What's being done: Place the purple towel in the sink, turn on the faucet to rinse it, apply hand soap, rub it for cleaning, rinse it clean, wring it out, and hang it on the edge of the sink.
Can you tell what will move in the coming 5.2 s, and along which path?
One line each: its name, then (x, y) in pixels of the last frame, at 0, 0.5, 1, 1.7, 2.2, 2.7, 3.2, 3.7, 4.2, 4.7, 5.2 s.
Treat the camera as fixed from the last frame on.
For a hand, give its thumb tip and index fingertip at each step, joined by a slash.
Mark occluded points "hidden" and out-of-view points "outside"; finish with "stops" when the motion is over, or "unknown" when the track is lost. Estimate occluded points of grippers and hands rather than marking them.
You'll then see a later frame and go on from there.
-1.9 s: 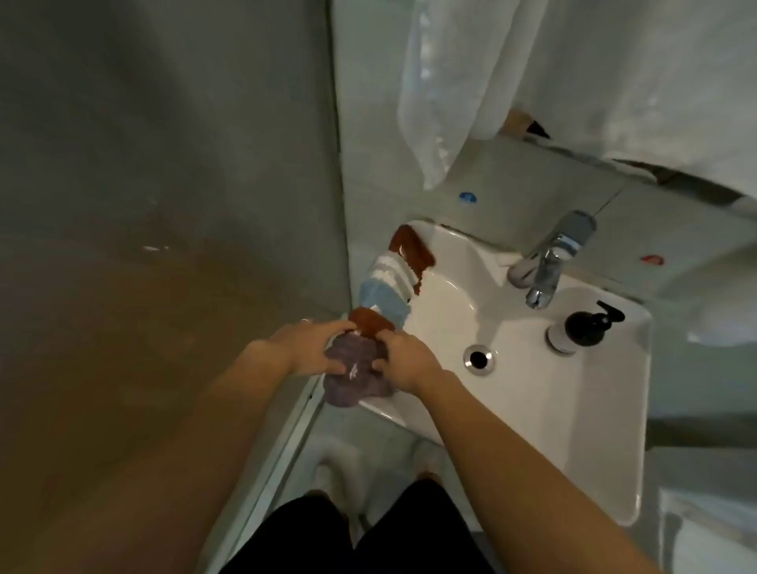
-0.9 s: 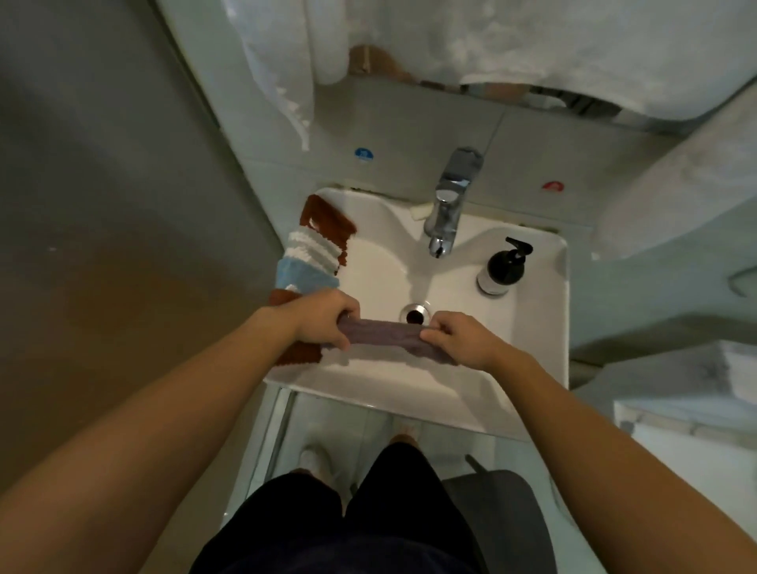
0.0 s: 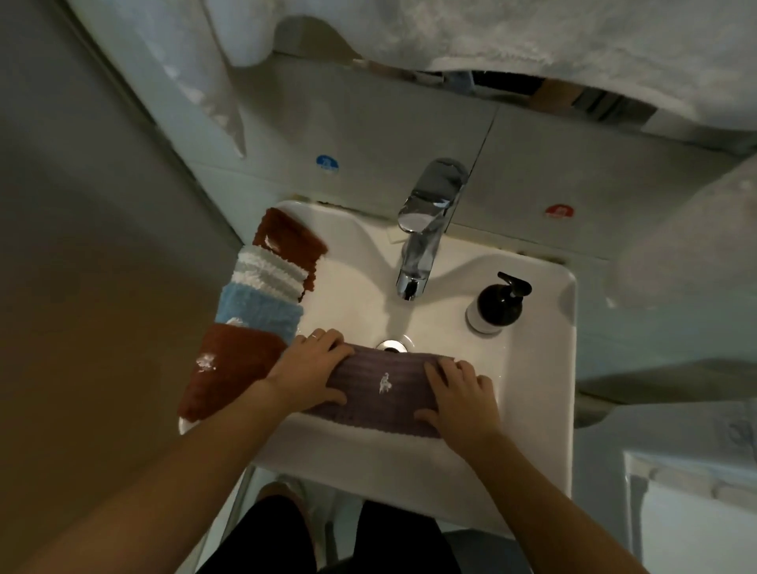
purple towel: (383, 389) (386, 385) (384, 388) (381, 387) (381, 387) (381, 387) (380, 388) (388, 370) (374, 379) (411, 370) (369, 351)
chrome faucet lever: (432, 193) (432, 193) (432, 193) (432, 193) (435, 182) (438, 173) (441, 164) stops
left hand: (351, 394)/(354, 347) (354, 393)/(360, 337) (349, 398)/(362, 339) (390, 270)/(401, 226) (385, 259)/(419, 208) (390, 254)/(427, 197) (364, 323)/(381, 299) (348, 384)/(364, 330) (326, 393)/(351, 339) (372, 371)/(386, 321) (324, 359)/(343, 303)
right hand: (414, 405)/(429, 361) (415, 417)/(436, 370) (411, 407)/(428, 352) (414, 409)/(429, 354) (413, 405)/(427, 353) (414, 406)/(429, 353) (414, 405)/(429, 355) (416, 382)/(435, 334) (408, 397)/(418, 341) (442, 387)/(458, 340) (396, 375)/(416, 322)

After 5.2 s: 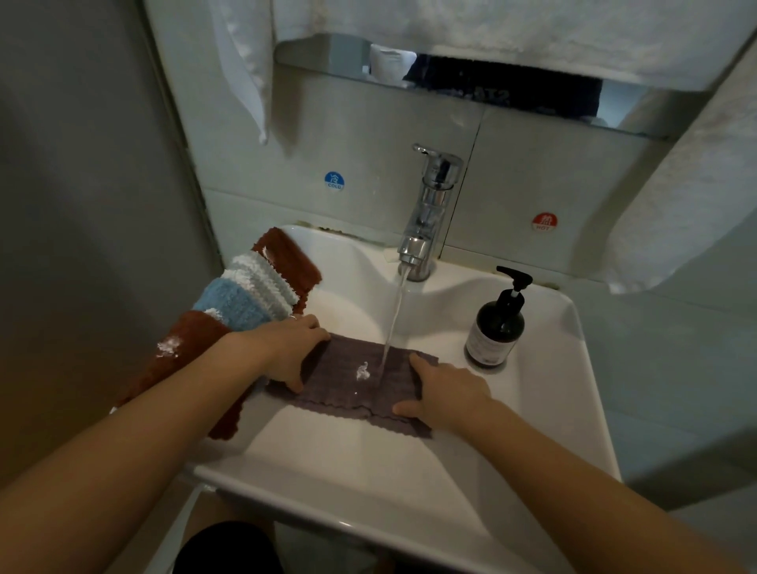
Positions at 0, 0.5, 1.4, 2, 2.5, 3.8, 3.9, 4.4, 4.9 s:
purple towel: (358, 381) (376, 418) (361, 404) (374, 423) stops
dark soap pump bottle: (497, 325) (497, 325) (497, 325) (497, 325) (497, 325) (464, 434) stops
left hand: (305, 387)/(333, 329) (319, 427)/(346, 364) (302, 414)/(333, 352) (406, 217)/(417, 118) (375, 247)/(408, 157) (329, 420)/(357, 364) stops
right hand: (390, 405)/(411, 351) (416, 445)/(425, 379) (398, 430)/(415, 377) (418, 453)/(429, 389) (424, 421)/(441, 369) (425, 433)/(405, 342) (423, 437)/(400, 352) (418, 434)/(400, 346) (411, 408)/(408, 337)

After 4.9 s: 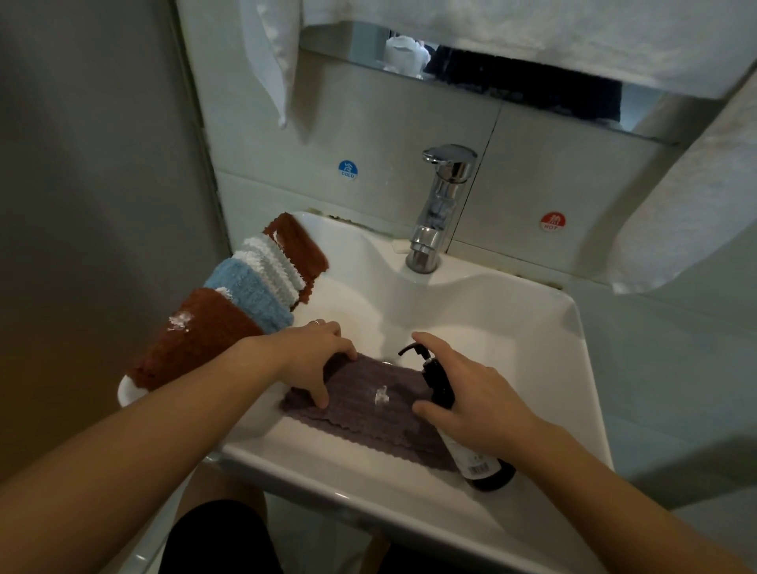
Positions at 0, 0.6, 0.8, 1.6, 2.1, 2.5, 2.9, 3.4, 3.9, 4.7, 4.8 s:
purple towel: (377, 406) (378, 405) (378, 405) (377, 406) (397, 398) (397, 344) (392, 337) (413, 336) (395, 325) (411, 327) (419, 328)
dark soap pump bottle: (460, 424) (507, 327) stops
left hand: (330, 404)/(360, 352) (336, 400)/(365, 349) (335, 401)/(365, 349) (338, 394)/(352, 339) (368, 359)/(358, 368) (390, 268)/(403, 299) (377, 251)/(391, 285) (404, 277)/(414, 301) (377, 244)/(390, 279) (402, 259)/(415, 291) (412, 267)/(424, 297)
right hand: (414, 393)/(414, 324) (507, 308)/(533, 257) (504, 310)/(533, 258) (421, 413)/(446, 384) (426, 385)/(416, 392) (423, 298)/(409, 314) (408, 286)/(394, 304) (435, 270)/(420, 291) (407, 291)/(393, 318) (436, 266)/(416, 285) (445, 263)/(424, 280)

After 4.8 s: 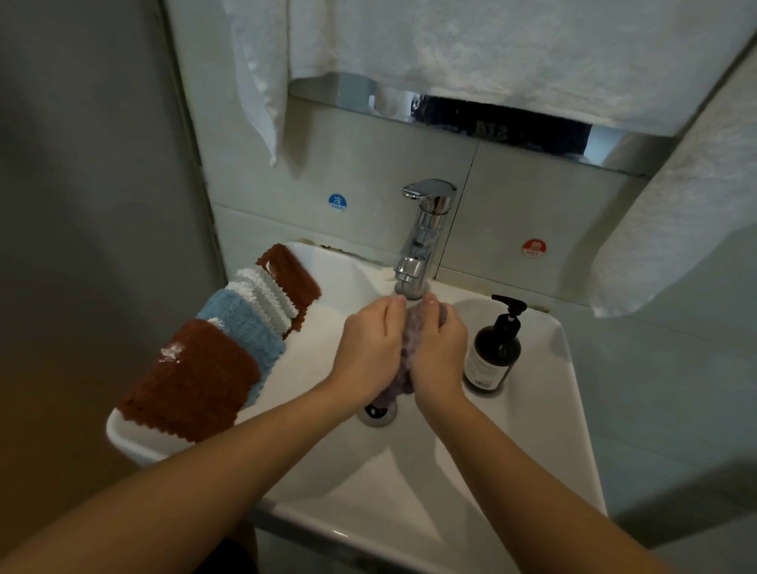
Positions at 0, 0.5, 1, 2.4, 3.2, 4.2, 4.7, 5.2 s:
purple towel: (405, 355) (388, 356) (397, 359) (388, 358) (384, 355) (413, 344) (384, 343) (416, 350)
left hand: (397, 295)/(409, 325) (381, 286)/(391, 317) (388, 289)/(398, 326) (385, 283)/(394, 312) (384, 365)/(387, 322) (405, 292)/(426, 316) (376, 288)/(384, 299) (415, 316)/(418, 323)
right hand: (429, 291)/(410, 308) (405, 297)/(387, 320) (414, 297)/(399, 326) (403, 309)/(386, 337) (395, 323)/(384, 309) (437, 292)/(413, 299) (400, 308)/(392, 327) (436, 304)/(425, 306)

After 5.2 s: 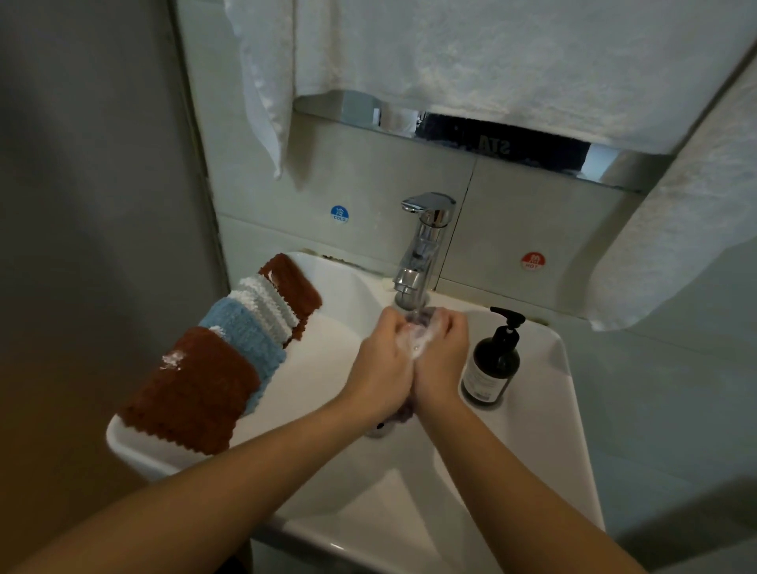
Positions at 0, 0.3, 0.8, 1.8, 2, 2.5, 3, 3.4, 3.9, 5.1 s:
purple towel: (414, 361) (406, 356) (394, 373) (381, 383) (378, 377) (382, 367) (396, 363) (397, 366) (385, 368) (384, 362)
left hand: (414, 327)/(416, 334) (406, 327)/(406, 337) (396, 304)/(405, 313) (383, 317)/(402, 323) (373, 334)/(380, 324) (367, 330)/(369, 336) (392, 322)/(401, 339) (395, 326)/(403, 327) (378, 312)/(383, 319) (375, 256)/(393, 241)
right hand: (434, 315)/(424, 317) (431, 306)/(417, 311) (401, 343)/(387, 357) (383, 323)/(374, 333) (386, 341)/(376, 338) (428, 334)/(419, 342) (420, 307)/(404, 312) (415, 317)/(408, 322) (405, 322)/(392, 332) (419, 324)/(405, 327)

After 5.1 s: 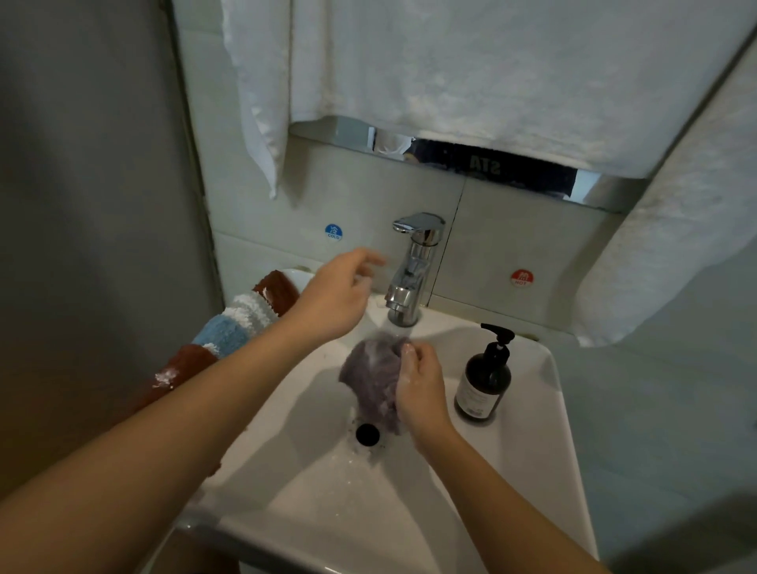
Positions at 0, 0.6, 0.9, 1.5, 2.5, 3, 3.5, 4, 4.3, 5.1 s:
purple towel: (376, 379) (389, 396) (386, 396) (381, 378) (376, 381) (394, 352) (374, 390) (396, 364) (357, 381) (370, 392)
left hand: (367, 274)/(385, 259) (370, 268)/(415, 225) (378, 260)/(419, 221) (364, 341)/(387, 362) (365, 334)/(384, 356) (399, 356)/(409, 379) (361, 339)/(364, 355) (382, 345)/(393, 362) (352, 322)/(363, 344) (360, 328)/(373, 354)
right hand: (411, 340)/(398, 343) (409, 351)/(397, 357) (404, 352)/(393, 357) (410, 339)/(389, 345) (394, 342)/(376, 357) (400, 343)/(386, 348) (373, 356)/(358, 366) (407, 337)/(388, 343) (369, 353)/(352, 372) (402, 348)/(390, 365)

